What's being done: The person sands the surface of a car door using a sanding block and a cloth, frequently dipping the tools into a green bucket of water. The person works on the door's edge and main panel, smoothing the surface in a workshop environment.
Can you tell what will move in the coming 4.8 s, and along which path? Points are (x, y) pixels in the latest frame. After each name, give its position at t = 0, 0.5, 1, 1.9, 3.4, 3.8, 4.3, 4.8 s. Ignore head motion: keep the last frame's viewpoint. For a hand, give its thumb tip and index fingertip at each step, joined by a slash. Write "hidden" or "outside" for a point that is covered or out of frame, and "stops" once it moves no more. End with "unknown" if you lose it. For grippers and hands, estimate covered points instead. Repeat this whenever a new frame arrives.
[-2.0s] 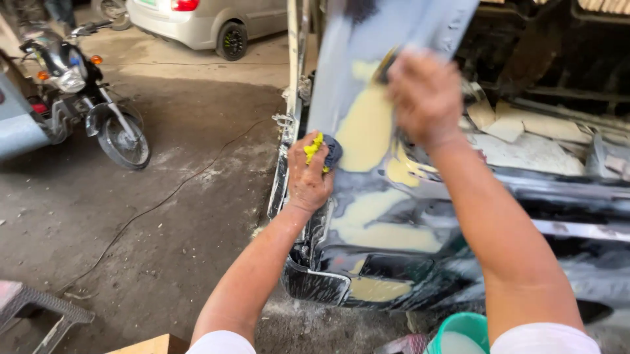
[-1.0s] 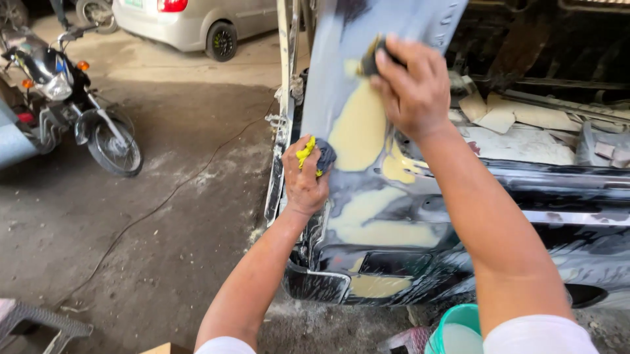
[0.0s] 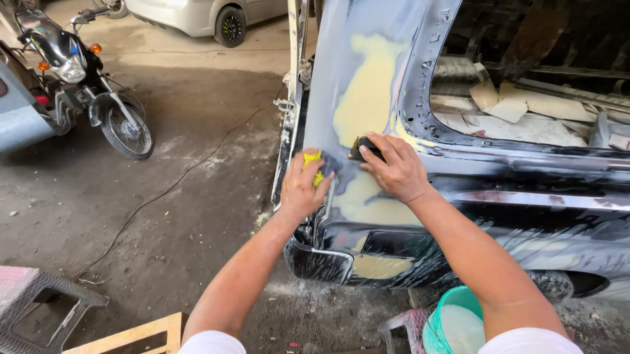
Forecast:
black sanding block with sandpaper: (362, 149) (349, 207) (355, 200) (360, 217) (321, 177) (373, 104) (376, 134) (383, 134)
grey and yellow cloth: (317, 166) (335, 216) (348, 221) (356, 234) hidden (421, 120) stops
left hand: (330, 175)/(322, 162) (341, 203)/(349, 205) (349, 203)/(353, 200) (359, 238)/(348, 216) (329, 186)/(316, 168) (357, 122)/(368, 102) (376, 141)/(374, 126) (378, 133)/(382, 120)
right hand: (366, 167)/(363, 149) (347, 224)/(344, 203) (355, 215)/(353, 198) (354, 219)/(355, 213) unknown

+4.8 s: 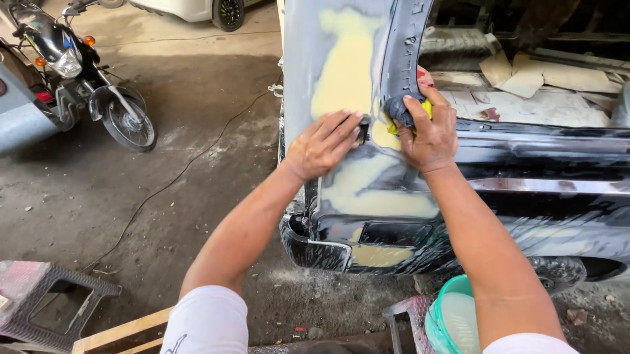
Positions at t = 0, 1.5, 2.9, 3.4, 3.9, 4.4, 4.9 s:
black sanding block with sandpaper: (359, 130) (359, 145) (365, 131) (347, 140) (352, 125) (359, 69) (353, 36)
left hand: (355, 129)/(357, 114) (356, 147)/(356, 136) (363, 133)/(362, 122) (347, 138)/(344, 129) (350, 133)/(346, 122) (359, 93)/(352, 76) (355, 64)/(346, 43)

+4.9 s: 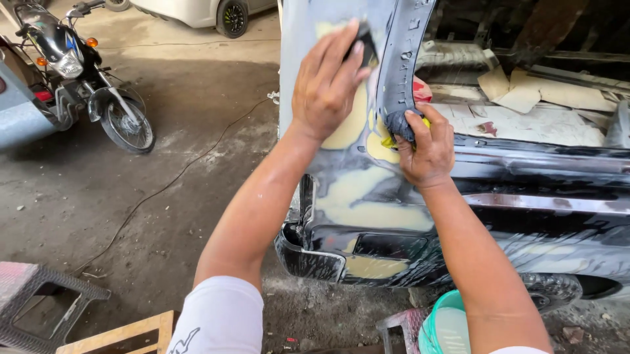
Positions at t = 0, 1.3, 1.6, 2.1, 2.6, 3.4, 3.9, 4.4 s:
black sanding block with sandpaper: (362, 46) (358, 136) (360, 92) (355, 104) (351, 82) (346, 116) (339, 150) (333, 152)
grey and yellow cloth: (404, 127) (406, 124) (404, 125) (399, 125) (383, 123) (389, 120) (390, 120) (389, 125)
left hand: (363, 74)/(355, 53) (346, 141)/(349, 130) (352, 111)/(354, 97) (350, 120)/(350, 104) (348, 109)/(344, 90) (342, 131)/(339, 117) (335, 152)/(335, 141) (332, 155)/(330, 142)
right hand: (396, 132)/(409, 113) (397, 132)/(411, 112) (397, 132)/(410, 113) (393, 131)/(403, 112) (377, 118)/(394, 107) (380, 117)/(399, 106) stops

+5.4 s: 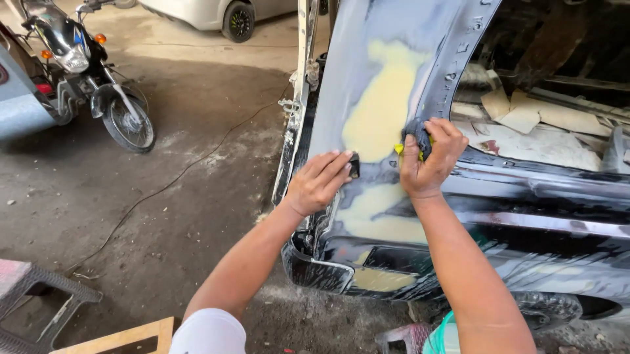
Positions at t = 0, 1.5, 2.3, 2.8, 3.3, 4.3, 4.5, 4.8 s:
black sanding block with sandpaper: (351, 165) (397, 139) (325, 137) (313, 148) (295, 171) (406, 159) (390, 111) (391, 126)
grey and yellow cloth: (415, 141) (417, 137) (362, 152) (362, 98) (402, 126) (470, 175) stops
left hand: (351, 167)/(349, 156) (381, 142)/(390, 128) (337, 145)/(322, 134) (319, 155)/(309, 149) (289, 166)/(293, 166) (394, 166)/(401, 156) (394, 136)/(405, 115) (397, 145)/(401, 125)
right hand: (409, 135)/(426, 123) (419, 134)/(432, 122) (368, 152)/(359, 142) (357, 111)/(346, 93) (351, 39)/(343, 15) (460, 180)/(475, 161) (459, 181)/(472, 163) (457, 182)/(470, 162)

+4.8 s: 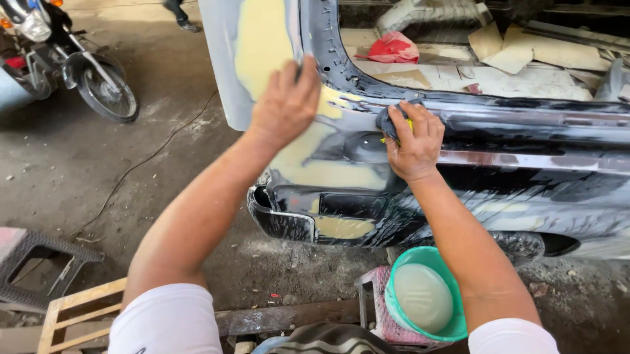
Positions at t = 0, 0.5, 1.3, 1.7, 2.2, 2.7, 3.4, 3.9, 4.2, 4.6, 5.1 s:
black sanding block with sandpaper: (300, 72) (303, 65) (312, 88) (308, 81) (306, 68) (305, 103) (313, 129) (305, 119) (330, 126) (332, 129) (304, 113)
grey and yellow cloth: (396, 120) (398, 120) (394, 98) (389, 93) stops
left hand: (310, 93)/(311, 70) (312, 93)/(315, 66) (333, 118)/(330, 93) (323, 108)/(323, 86) (317, 100)/(316, 77) (314, 119)/(318, 98) (315, 130)/(309, 112) (315, 125)/(311, 108) (332, 135)/(330, 116) (336, 137)/(336, 120) (309, 116)/(312, 97)
right hand: (386, 131)/(391, 107) (391, 135)/(395, 109) (385, 101)/(397, 78) (381, 95)/(395, 74) stops

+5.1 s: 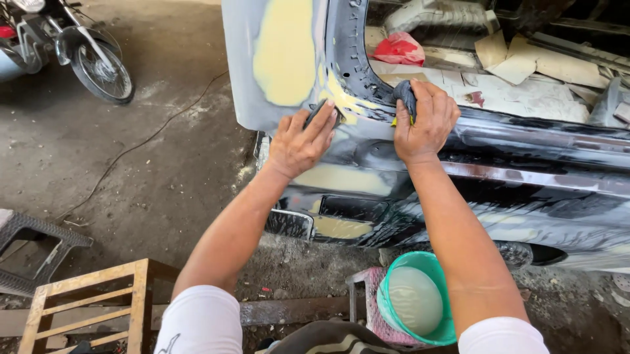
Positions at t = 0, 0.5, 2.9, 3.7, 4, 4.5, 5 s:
black sanding block with sandpaper: (320, 115) (317, 71) (242, 85) (336, 101) (338, 77) (373, 116) (395, 117)
grey and yellow cloth: (406, 100) (406, 102) (274, 3) (423, 102) (418, 104) (416, 103) (429, 108)
left hand: (324, 118)/(329, 99) (321, 80)/(323, 59) (252, 99)/(238, 71) (321, 107)/(340, 87) (339, 109)/(345, 84) (377, 135)/(373, 110) (405, 136)/(395, 110)
right hand: (397, 100)/(413, 81) (397, 101)/(414, 81) (280, 52)/(265, 23) (412, 113)/(428, 97) (408, 111)/(424, 96) (407, 112)/(423, 96) (425, 118)/(438, 99)

